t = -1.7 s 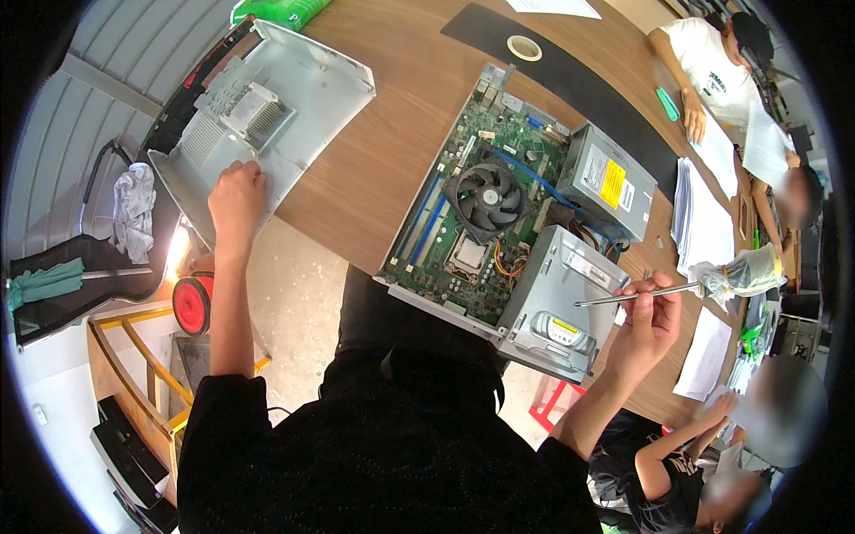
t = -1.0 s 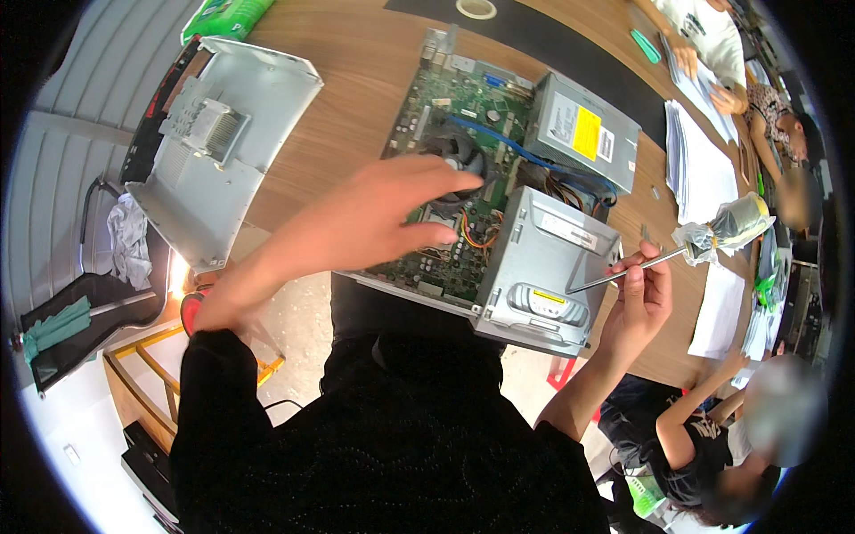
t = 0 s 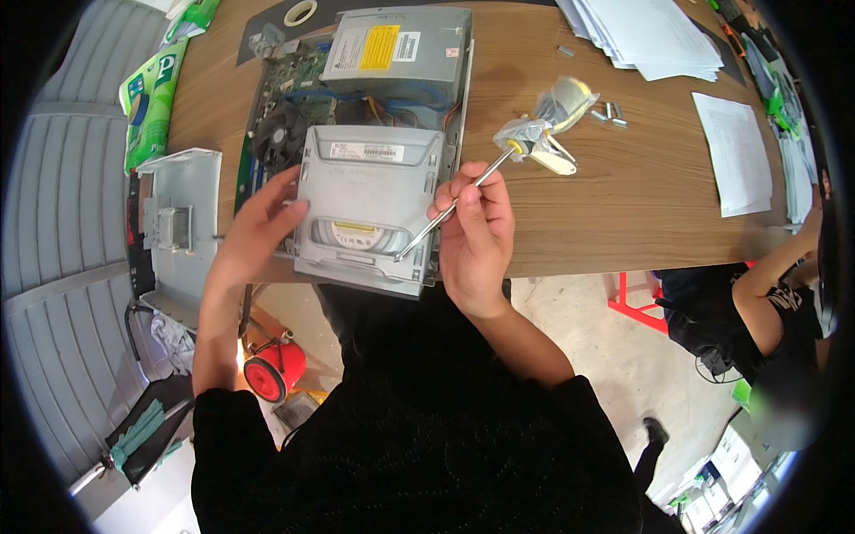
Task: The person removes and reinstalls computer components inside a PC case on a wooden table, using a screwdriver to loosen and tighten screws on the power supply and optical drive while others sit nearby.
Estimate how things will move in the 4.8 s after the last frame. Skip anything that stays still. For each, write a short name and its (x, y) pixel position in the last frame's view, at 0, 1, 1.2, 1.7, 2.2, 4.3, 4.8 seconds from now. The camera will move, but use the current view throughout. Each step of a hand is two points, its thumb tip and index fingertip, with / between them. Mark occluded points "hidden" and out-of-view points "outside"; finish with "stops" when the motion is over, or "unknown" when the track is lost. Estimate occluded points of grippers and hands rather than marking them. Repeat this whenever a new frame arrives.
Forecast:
screwdriver with plastic-wrapped yellow handle: (510, 152) (578, 152) (569, 154) (552, 149) (550, 156) outside outside
left hand: (304, 206)/(302, 169) (285, 227)/(294, 216) (275, 226)/(288, 218) (271, 227)/(284, 219) (275, 229)/(287, 222) outside outside
right hand: (471, 190)/(464, 168) (533, 188)/(530, 162) (527, 193)/(522, 169) (530, 192)/(515, 172) (531, 196)/(516, 176) outside outside

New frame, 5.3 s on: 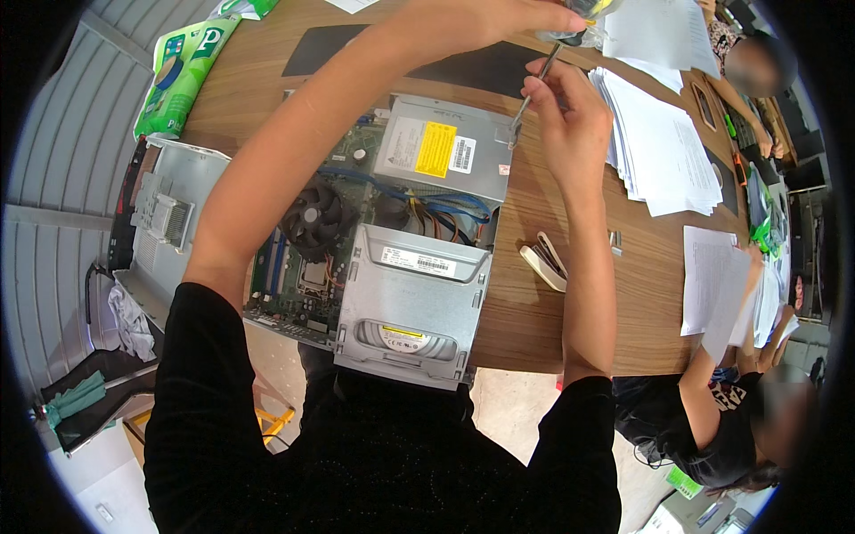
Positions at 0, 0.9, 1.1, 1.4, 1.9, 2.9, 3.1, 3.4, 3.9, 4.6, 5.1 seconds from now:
screwdriver with plastic-wrapped yellow handle: (558, 45) (559, 54) (551, 59) (547, 54) (542, 63) (546, 72) (532, 67) (539, 69) (552, 76) (536, 65) (547, 56)
left hand: (583, 29)/outside (609, 21)/(623, 10) (619, 40)/(612, 8) (613, 24)/(613, 0) (642, 13)/outside outside (652, 10)/outside outside (670, 26)/outside outside (671, 6)/outside
right hand: (532, 81)/(535, 69) (529, 87)/(535, 77) (528, 88)/(529, 77) (529, 88)/(525, 75) (523, 96)/(517, 83) (520, 98)/(518, 80) (517, 97)/(517, 71) (519, 96)/(516, 80) (521, 101)/(513, 83) (524, 102)/(520, 92) (519, 101)/(518, 95)

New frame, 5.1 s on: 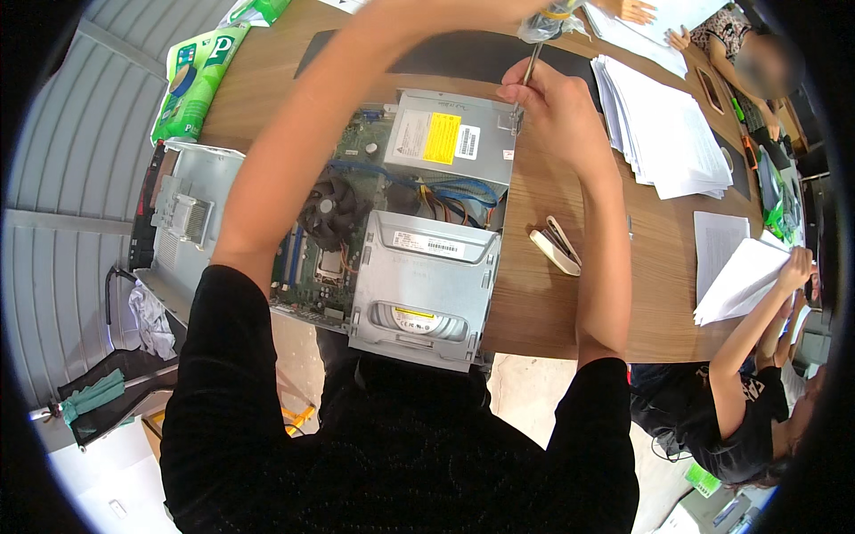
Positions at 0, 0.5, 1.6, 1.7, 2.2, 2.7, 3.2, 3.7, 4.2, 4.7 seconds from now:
screwdriver with plastic-wrapped yellow handle: (540, 44) (536, 58) (556, 39) (558, 37) (579, 36) (557, 55) (515, 65) (506, 65) stops
left hand: outside outside (520, 76)/(521, 49) (508, 111)/(512, 86) (485, 104)/(486, 93) (182, 213)/(181, 205) (194, 257)/(195, 249) (229, 171)/(233, 165) (197, 223)/(197, 221) (214, 243)/(215, 242)
right hand: (520, 90)/(519, 85) (519, 93)/(507, 76) (527, 81)/(523, 64) (528, 79)/(525, 64) (537, 69)/(532, 52) (505, 100)/(498, 81) (486, 109)/(480, 98) (473, 114)/(464, 101) stops

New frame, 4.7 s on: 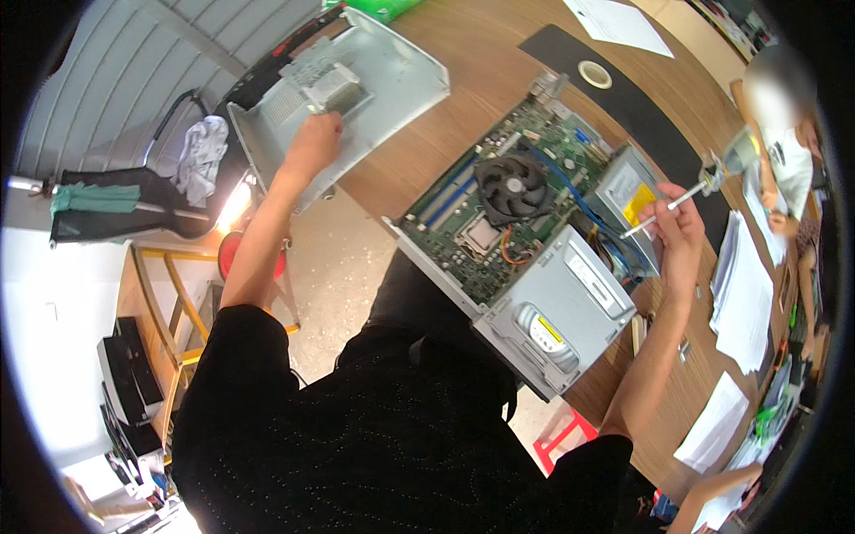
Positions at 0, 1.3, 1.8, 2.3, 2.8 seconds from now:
screwdriver with plastic-wrapped yellow handle: (701, 187) (710, 183) (706, 181) (719, 225) (721, 229)
left hand: (338, 132)/(338, 132) (590, 188)/(594, 179) (591, 186)/(593, 184) (621, 187)/(610, 196) (624, 174)/(624, 186)
right hand: (661, 201)/(657, 185) (685, 206)/(679, 185) (689, 210)/(682, 190) (710, 238)/(703, 217) (709, 235)/(705, 217)

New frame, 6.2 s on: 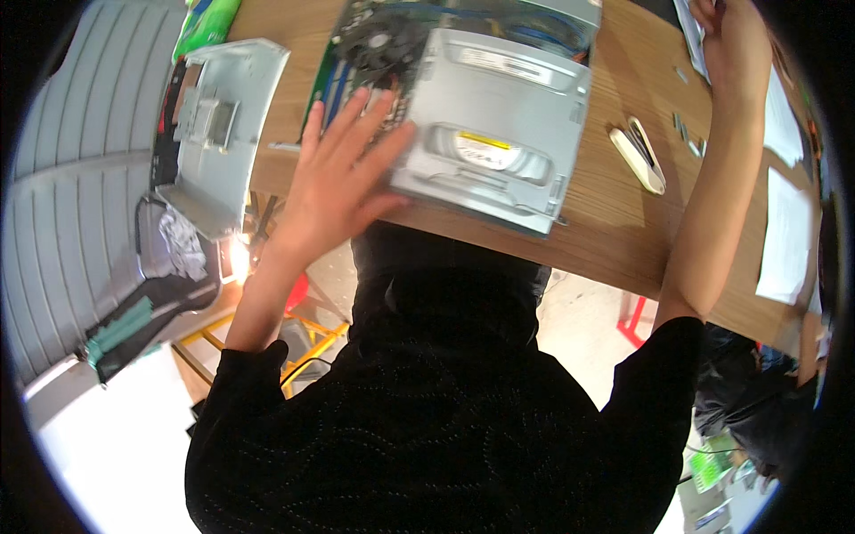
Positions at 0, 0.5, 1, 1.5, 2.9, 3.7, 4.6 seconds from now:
screwdriver with plastic-wrapped yellow handle: hidden (638, 2) (648, 19) (664, 20) (323, 268) (334, 254) (336, 253)
open desktop PC case: (448, 67) (446, 64) (422, 64) stops
left hand: (393, 201)/(407, 129) (325, 142)/(319, 123) (316, 139)/(323, 127) (318, 139)/(325, 130) (330, 304)/(319, 271) (330, 304)/(318, 253) (331, 301)/(322, 250)

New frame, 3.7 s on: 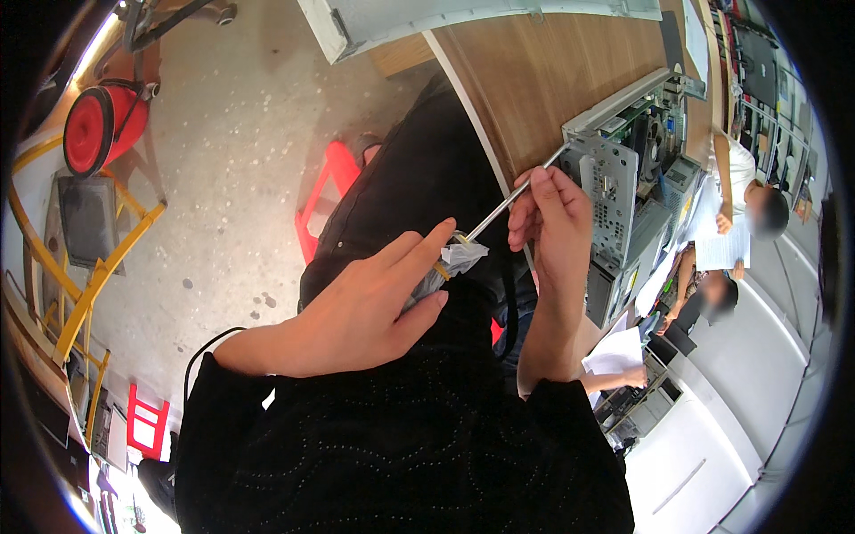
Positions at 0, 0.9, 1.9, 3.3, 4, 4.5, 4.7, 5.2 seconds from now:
screwdriver with plastic-wrapped yellow handle: (470, 238) (468, 236) (464, 230) (468, 223) (459, 224) (414, 255) (407, 257) (418, 244)
left hand: (434, 301)/(452, 221) (431, 295)/(452, 217) (422, 306)/(423, 234) (417, 282)/(423, 230) (400, 246)/(422, 253) (379, 271)/(383, 247) (368, 269)/(378, 246) (381, 263)/(386, 240)
right hand: (544, 166)/(517, 184) (543, 165)/(518, 183) (542, 159)/(524, 186) (550, 156)/(530, 180) (549, 157)/(530, 178) (534, 245)/(529, 226) (649, 201)/(658, 183) (610, 173)/(624, 190)

